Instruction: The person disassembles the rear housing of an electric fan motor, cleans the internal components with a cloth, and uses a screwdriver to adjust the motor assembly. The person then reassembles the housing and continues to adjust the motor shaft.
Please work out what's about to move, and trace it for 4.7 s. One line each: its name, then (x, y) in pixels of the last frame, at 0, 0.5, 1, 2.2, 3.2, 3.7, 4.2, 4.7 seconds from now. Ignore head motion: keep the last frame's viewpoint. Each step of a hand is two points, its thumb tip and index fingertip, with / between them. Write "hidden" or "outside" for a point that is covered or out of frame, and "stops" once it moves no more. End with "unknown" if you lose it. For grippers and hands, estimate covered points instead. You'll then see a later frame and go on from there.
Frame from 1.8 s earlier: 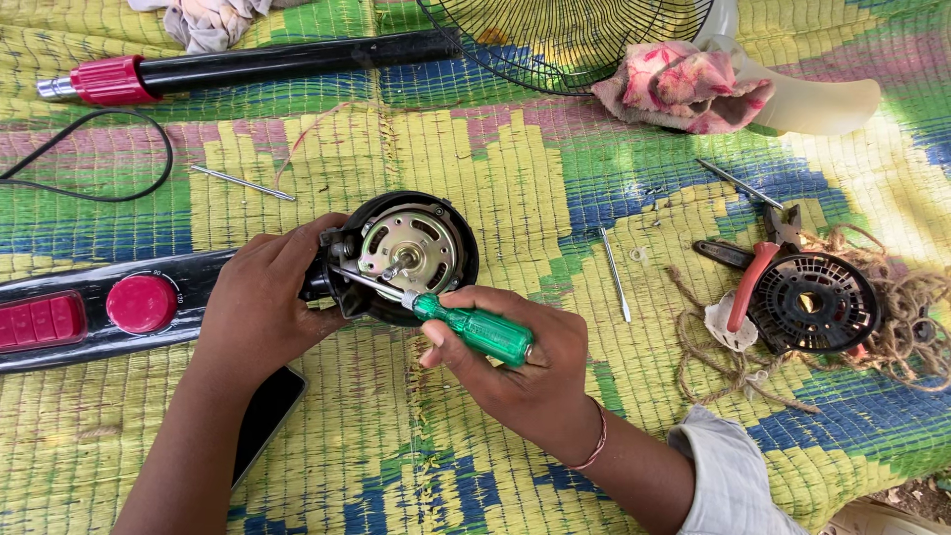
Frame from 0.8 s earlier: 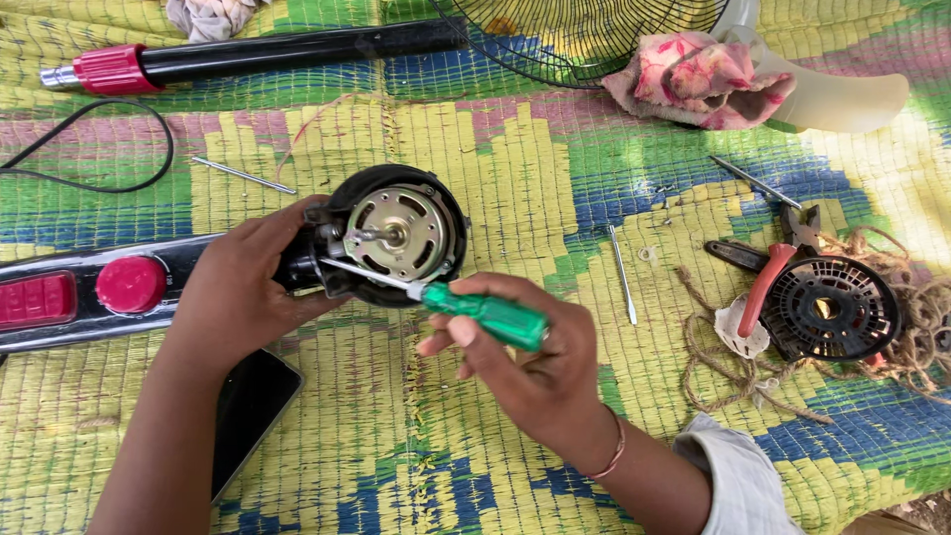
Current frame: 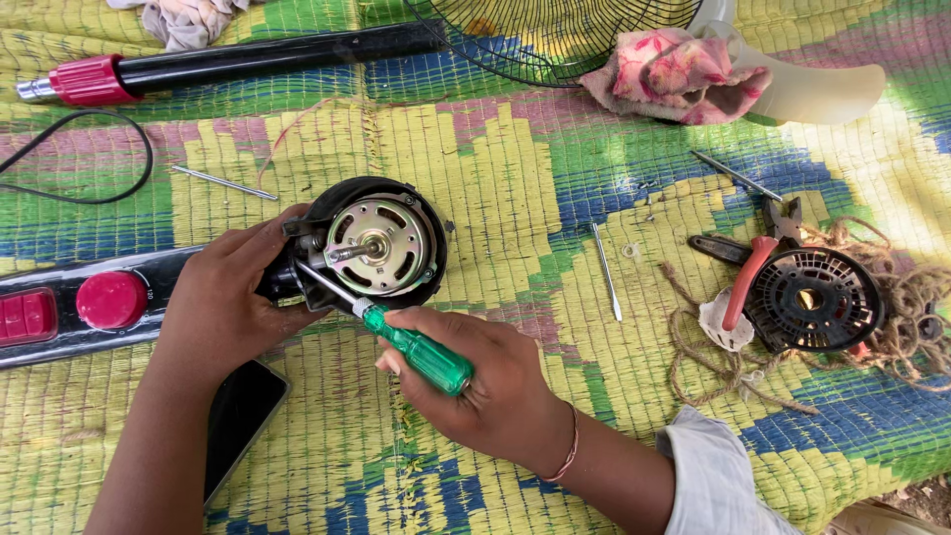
green-handled screwdriver: (382, 322) (390, 327) (381, 326) (359, 355) (356, 362) (368, 345) (373, 343) (396, 308)
right hand: (389, 366)/(392, 310) (399, 370)/(403, 319) (395, 369)/(389, 319) (377, 410)/(363, 360) (387, 473)/(364, 372) (383, 396)/(382, 352) (393, 389)/(385, 345) (413, 331)/(406, 302)

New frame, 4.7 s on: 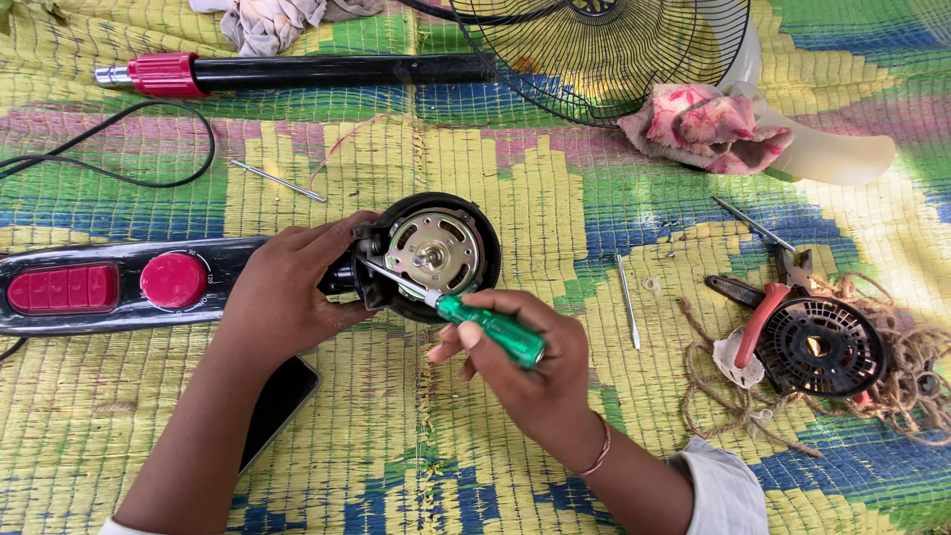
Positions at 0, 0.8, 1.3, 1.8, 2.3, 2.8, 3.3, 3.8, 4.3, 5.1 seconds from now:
green-handled screwdriver: (452, 308) (577, 282) (493, 308) (455, 324) (450, 316) (453, 316) (443, 367) (611, 239) (543, 221) (536, 239)
black fan motor and control body with red buttons: (386, 265) (395, 269) (396, 271) (397, 271) (389, 268) (387, 264) (393, 266) (388, 268) (388, 270) (397, 292)
left hand: (372, 314)/(373, 210) (377, 314)/(375, 215) (374, 315)/(372, 214) (374, 315)/(380, 211) (373, 315)/(376, 212) (372, 314)/(372, 210) (379, 308)/(372, 214) (373, 307)/(372, 214) (373, 311)/(377, 218) (375, 330)/(384, 229)
right hand: (465, 331)/(460, 303) (627, 265)/(609, 282) (516, 321)/(517, 305) (461, 361)/(468, 336) (448, 353)/(461, 318) (456, 346)/(450, 324) (471, 393)/(446, 358) (635, 268)/(612, 250) (566, 255)/(575, 237) (560, 270)/(571, 245)

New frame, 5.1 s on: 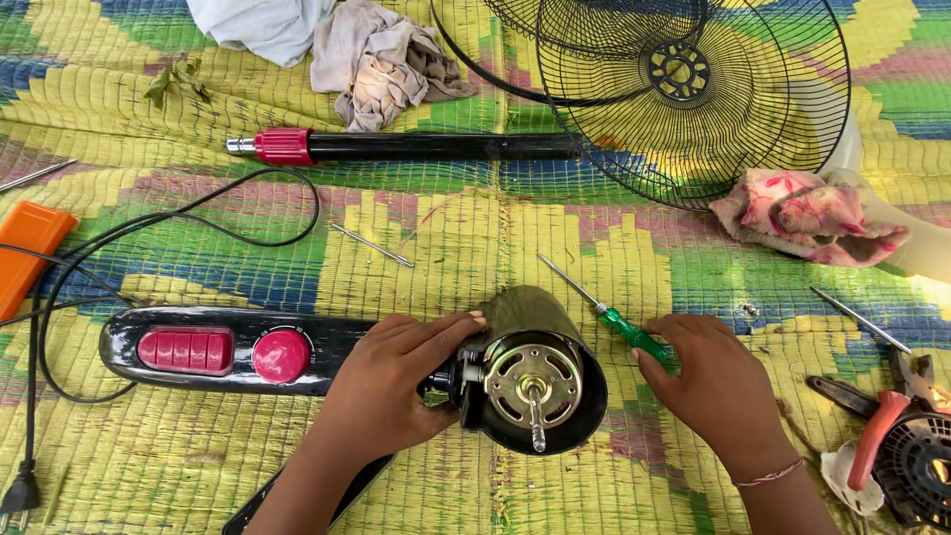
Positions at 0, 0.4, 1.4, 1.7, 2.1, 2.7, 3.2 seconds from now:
black fan motor and control body with red buttons: (483, 377) (484, 376) (490, 394) (496, 382) (482, 371) (477, 332) (476, 330)
left hand: (457, 412)/(476, 316) (458, 411)/(479, 311) (431, 427)/(493, 314) (433, 417)/(498, 307) (432, 395)/(493, 293) (453, 352)/(444, 288) (456, 368)/(415, 305)
right hand: (641, 356)/(652, 330) (640, 359)/(653, 330) (592, 356)/(582, 323) (596, 348)/(583, 310) (593, 388)/(576, 310) (582, 386)/(586, 322) (580, 384)/(571, 346)

